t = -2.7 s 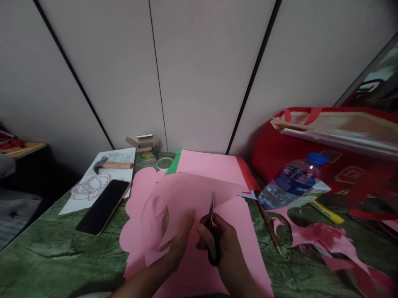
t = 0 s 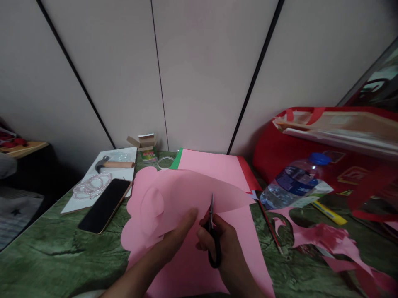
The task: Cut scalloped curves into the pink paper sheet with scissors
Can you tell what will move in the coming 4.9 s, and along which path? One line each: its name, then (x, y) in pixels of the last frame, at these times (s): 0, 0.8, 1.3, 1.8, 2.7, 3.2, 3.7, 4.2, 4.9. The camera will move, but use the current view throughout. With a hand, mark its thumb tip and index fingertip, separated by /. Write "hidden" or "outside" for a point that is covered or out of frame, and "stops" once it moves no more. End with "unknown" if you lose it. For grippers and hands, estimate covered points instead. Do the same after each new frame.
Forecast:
right hand: (194, 227)/(201, 226) (194, 228)/(201, 228) (189, 230)/(198, 232) (193, 232)/(196, 224) (193, 231)/(198, 228) (194, 229)/(197, 227) (194, 229)/(198, 228) (193, 228)/(198, 230) (188, 231)/(195, 240)

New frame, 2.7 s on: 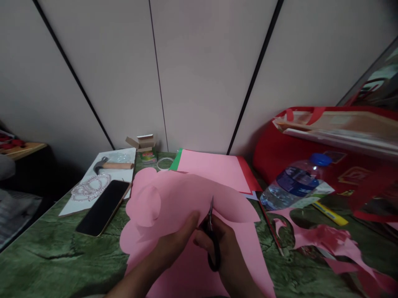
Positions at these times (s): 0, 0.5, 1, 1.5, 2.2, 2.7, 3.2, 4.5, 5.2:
left hand: (193, 212)/(196, 216) (193, 211)/(196, 224) (192, 210)/(193, 221) (191, 210)/(187, 220) (194, 207)/(194, 208) (196, 211)/(196, 211) (195, 211)/(197, 213) (196, 212)/(196, 220) (195, 211)/(196, 217)
right hand: (193, 233)/(198, 230) (193, 231)/(197, 230) (194, 232)/(198, 230) (193, 230)/(198, 232) (187, 234)/(195, 243) (192, 237)/(195, 226) (192, 237)/(194, 227) (193, 234)/(197, 233) (193, 233)/(198, 235)

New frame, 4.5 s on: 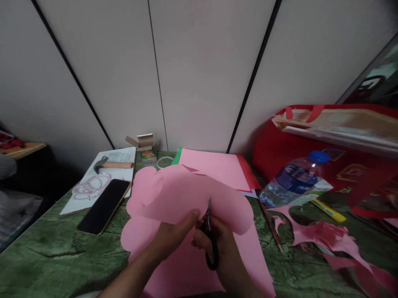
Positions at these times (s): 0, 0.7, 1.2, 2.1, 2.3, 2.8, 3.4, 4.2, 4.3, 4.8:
black-handled scissors: (209, 232) (209, 232) (209, 232) (209, 231) (209, 230) (209, 228) (210, 223) stops
left hand: (196, 210)/(196, 218) (195, 209)/(196, 215) (193, 209)/(193, 212) (194, 207)/(190, 198) (194, 207)/(189, 195) (194, 206)/(192, 195) (194, 204)/(192, 194) (195, 205)/(193, 197) (195, 204)/(195, 199) (195, 203)/(196, 201)
right hand: (193, 231)/(197, 231) (193, 230)/(198, 232) (193, 231)/(196, 235) (194, 229)/(197, 225) (194, 231)/(197, 225) (194, 227)/(197, 226) (195, 222)/(200, 222) (197, 220)/(200, 221) stops

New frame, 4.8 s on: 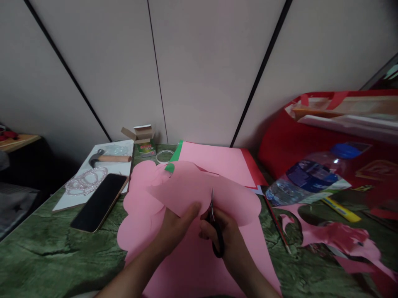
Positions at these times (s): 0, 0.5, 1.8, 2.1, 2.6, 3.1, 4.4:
left hand: (196, 202)/(197, 199) (195, 201)/(195, 196) (200, 206)/(196, 197) (201, 206)/(198, 203) (202, 208)/(201, 207) (200, 207)/(199, 206) (198, 206)/(194, 197)
right hand: (199, 220)/(202, 223) (198, 221)/(204, 227) (192, 233)/(198, 225) (192, 234)/(200, 226) (192, 233)/(199, 227) (191, 234)/(199, 227) (192, 231)/(199, 229)

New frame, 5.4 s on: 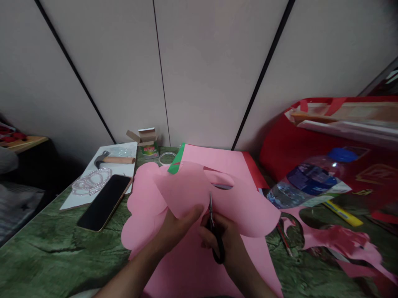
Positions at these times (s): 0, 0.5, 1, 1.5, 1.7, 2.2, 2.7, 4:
left hand: (200, 204)/(199, 202) (197, 200)/(195, 195) (203, 208)/(204, 216) (203, 210)/(204, 210) (203, 211)/(205, 211) (204, 211)/(204, 210) (203, 211)/(204, 218) (200, 208)/(199, 207)
right hand: (196, 227)/(204, 232) (196, 225)/(203, 231) (194, 230)/(199, 231) (195, 233)/(198, 224) (196, 234)/(199, 226) (194, 232)/(200, 228) (195, 232)/(201, 231) (195, 230)/(204, 235)

